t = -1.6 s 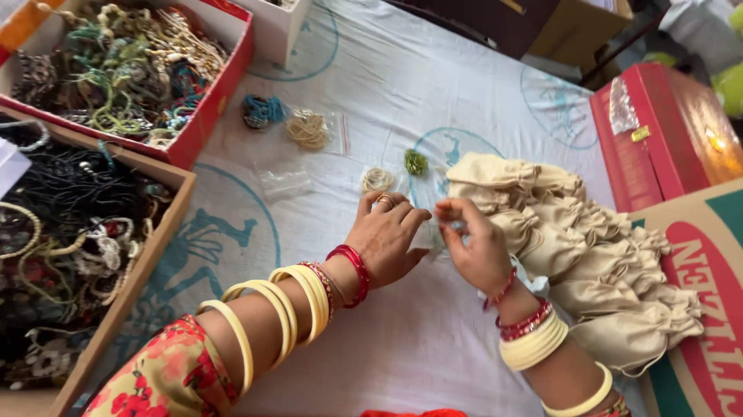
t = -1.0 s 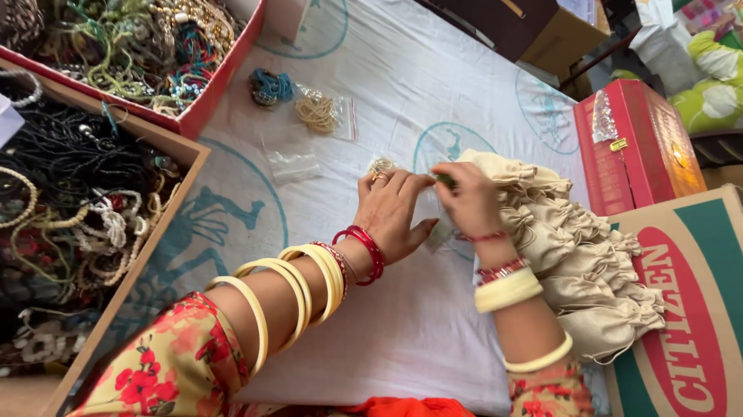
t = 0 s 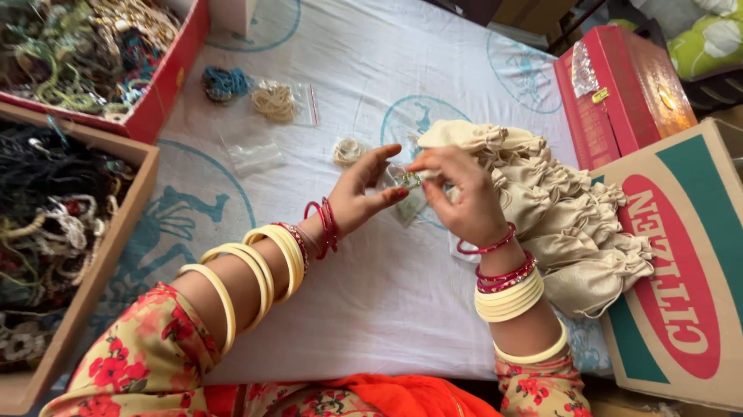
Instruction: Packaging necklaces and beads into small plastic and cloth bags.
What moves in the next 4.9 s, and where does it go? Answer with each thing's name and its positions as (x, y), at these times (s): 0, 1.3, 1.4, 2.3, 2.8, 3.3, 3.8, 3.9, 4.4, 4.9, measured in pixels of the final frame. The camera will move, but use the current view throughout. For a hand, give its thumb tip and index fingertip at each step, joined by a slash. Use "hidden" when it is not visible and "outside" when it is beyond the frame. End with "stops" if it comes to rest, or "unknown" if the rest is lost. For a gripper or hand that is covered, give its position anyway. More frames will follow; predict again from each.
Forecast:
green bead necklace: (407, 178) hidden hidden (400, 193) (399, 187) (394, 192) (392, 191) (389, 190) (396, 189) (402, 175)
small clear zip bag: (399, 177) (396, 192) (395, 192) (401, 187) (399, 182) (396, 184) (393, 184) (393, 182) (398, 182) (403, 173)
left hand: (403, 194)/(399, 148) (399, 206)/(407, 184) (399, 205)/(407, 188) (387, 175)/(404, 178) (387, 175)/(402, 176) (386, 177)/(402, 167) (380, 173)/(396, 169) (380, 172)/(397, 168) (399, 197)/(401, 177) (323, 135)/(319, 115)
right hand: (425, 183)/(414, 165) (406, 195)/(409, 177) (408, 194)/(411, 181) (408, 184)/(414, 174) (409, 182)/(417, 174) (404, 186)/(408, 179) (405, 188)/(410, 177) (401, 194)/(406, 185) (417, 180)/(415, 153) (429, 176)/(415, 178)

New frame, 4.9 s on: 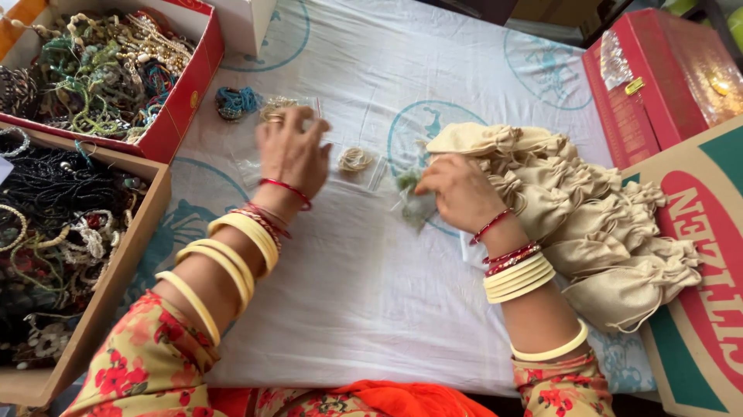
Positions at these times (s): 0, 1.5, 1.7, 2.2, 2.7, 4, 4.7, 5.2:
small clear zip bag: (274, 168) (274, 168) (274, 168) (274, 168) (320, 170) (381, 166) stops
zip bag of golden cream beads: (280, 109) (301, 111) (335, 128) (364, 169) stops
left hand: (332, 145)/(327, 126) (291, 124)/(295, 112) (345, 139)/(343, 126) (302, 134)/(295, 117) (321, 150)/(307, 148) (378, 171)/(368, 162) (383, 187)/(373, 186) (384, 198)/(374, 193)
right hand: (435, 181)/(420, 184) (465, 165)/(469, 156) (468, 164)/(471, 153) (456, 187)/(456, 169) (363, 208)/(368, 193) (396, 176)/(402, 163) (384, 193)/(385, 174) (400, 182)/(393, 170)

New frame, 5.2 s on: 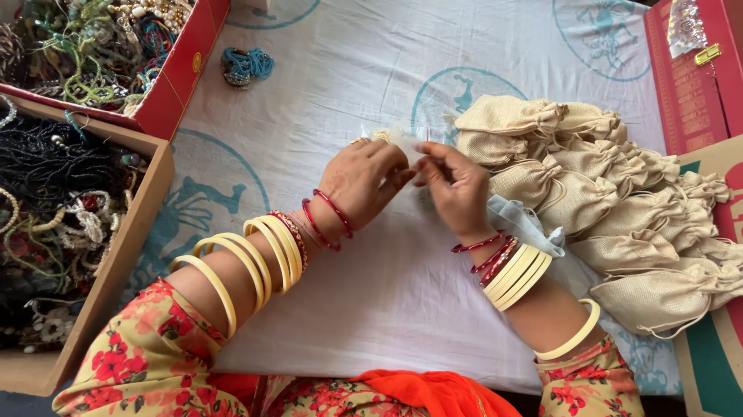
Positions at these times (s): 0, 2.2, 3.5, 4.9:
blue bead necklace: (246, 65) hidden (489, 188) (453, 244)
small clear zip bag: (405, 148) (253, 5) (418, 180) (422, 224)
left hand: (408, 177)/(397, 171) (298, 12)/outside (424, 202)/(428, 158) (433, 246)/(465, 230)
right hand: (426, 160)/(419, 145) (266, 85)/(284, 55) (472, 175)/(464, 156) (446, 224)/(450, 205)

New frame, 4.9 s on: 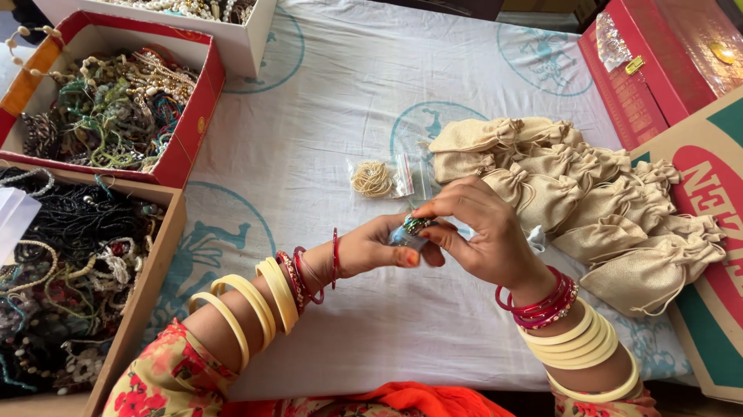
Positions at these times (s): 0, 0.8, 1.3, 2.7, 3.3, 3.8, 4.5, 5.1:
blue bead necklace: (411, 229) (418, 224) (409, 241) (414, 241) (400, 233) (405, 232) (402, 219) (394, 227)
small clear zip bag: (403, 236) (405, 227) (403, 243) (410, 246) (398, 236) (405, 228) (408, 213) (403, 223)
left hand: (415, 253)/(443, 237) (427, 251)/(431, 231) (434, 262)/(426, 236) (438, 261)/(430, 231) (428, 257)/(430, 217) (426, 264)/(431, 189) (415, 223)/(414, 206) (403, 224)/(398, 217)
right hand: (423, 232)/(422, 214) (434, 232)/(428, 206) (420, 243)/(415, 231) (428, 246)/(426, 234) (421, 251)/(409, 236) (413, 231)/(422, 226) (428, 218)/(432, 188) (415, 228)/(423, 219)

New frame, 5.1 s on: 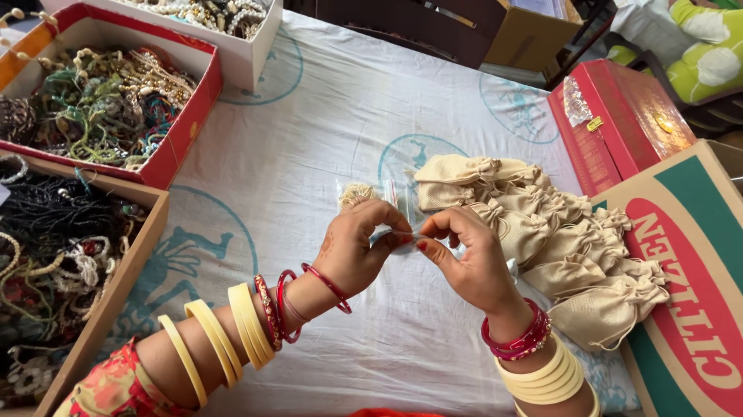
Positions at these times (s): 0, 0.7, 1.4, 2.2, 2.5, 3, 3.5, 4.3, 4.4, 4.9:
blue bead necklace: (395, 241) (398, 229) (396, 245) (408, 219) (403, 211) (389, 217) (391, 221) (390, 217) (386, 218) (384, 192)
small clear zip bag: (404, 237) (407, 225) (403, 241) (420, 216) (414, 206) (394, 214) (391, 215) (395, 211) (391, 212) (391, 186)
zip bag of golden cream beads: (361, 196) (361, 196) (361, 196) (361, 196) (361, 196) (361, 196) (356, 195) (359, 196) (358, 199) (318, 147)
left hand: (405, 239)/(402, 231) (412, 241)/(400, 221) (416, 254)/(403, 238) (411, 241)/(399, 220) (404, 226)/(390, 207) (363, 198)/(361, 194) (397, 274)/(385, 203) (360, 190)/(346, 167) (360, 190)/(346, 164) (315, 147)/(297, 137)
right hand: (418, 244)/(426, 235) (423, 227)/(428, 223) (419, 232)/(418, 226) (454, 209)/(442, 200) (436, 214)/(435, 216) (420, 207)/(414, 199) (384, 239)/(395, 189) (414, 213)/(429, 186) (409, 217)/(426, 187) (399, 192)/(409, 173)

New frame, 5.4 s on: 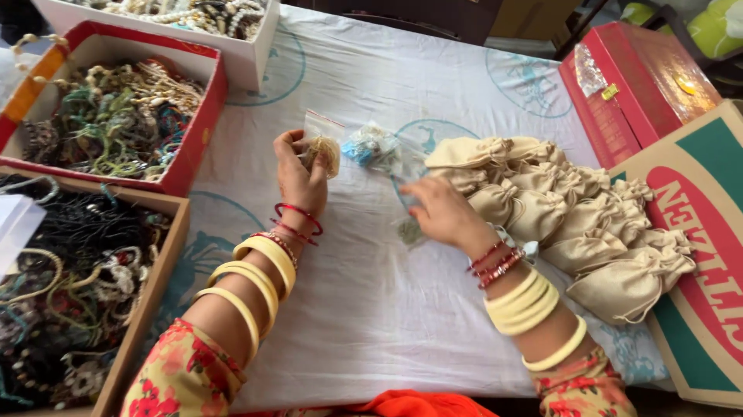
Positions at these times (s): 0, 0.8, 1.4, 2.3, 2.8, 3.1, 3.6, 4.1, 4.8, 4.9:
zip bag of golden cream beads: (322, 151) (326, 153) (368, 142) (357, 139) (355, 124) stops
zip bag of pale green beads: (411, 229) (377, 167) stops
left hand: (319, 153)/(297, 132) (333, 161)/(312, 128) (360, 150)/(366, 116) (372, 145)/(364, 111) (388, 100)/(371, 92) (366, 117)/(359, 106) (354, 156)/(347, 147) (325, 164)/(319, 156) (367, 152)/(366, 136) (371, 152)/(371, 136)
right hand: (409, 205)/(401, 182) (401, 160)/(409, 141) (388, 220)/(392, 211) (393, 227)/(393, 214) (457, 214)/(460, 212) (713, 144)/(717, 143) outside (716, 220)/(715, 196) (696, 187)/(691, 197) (683, 182)/(680, 188)

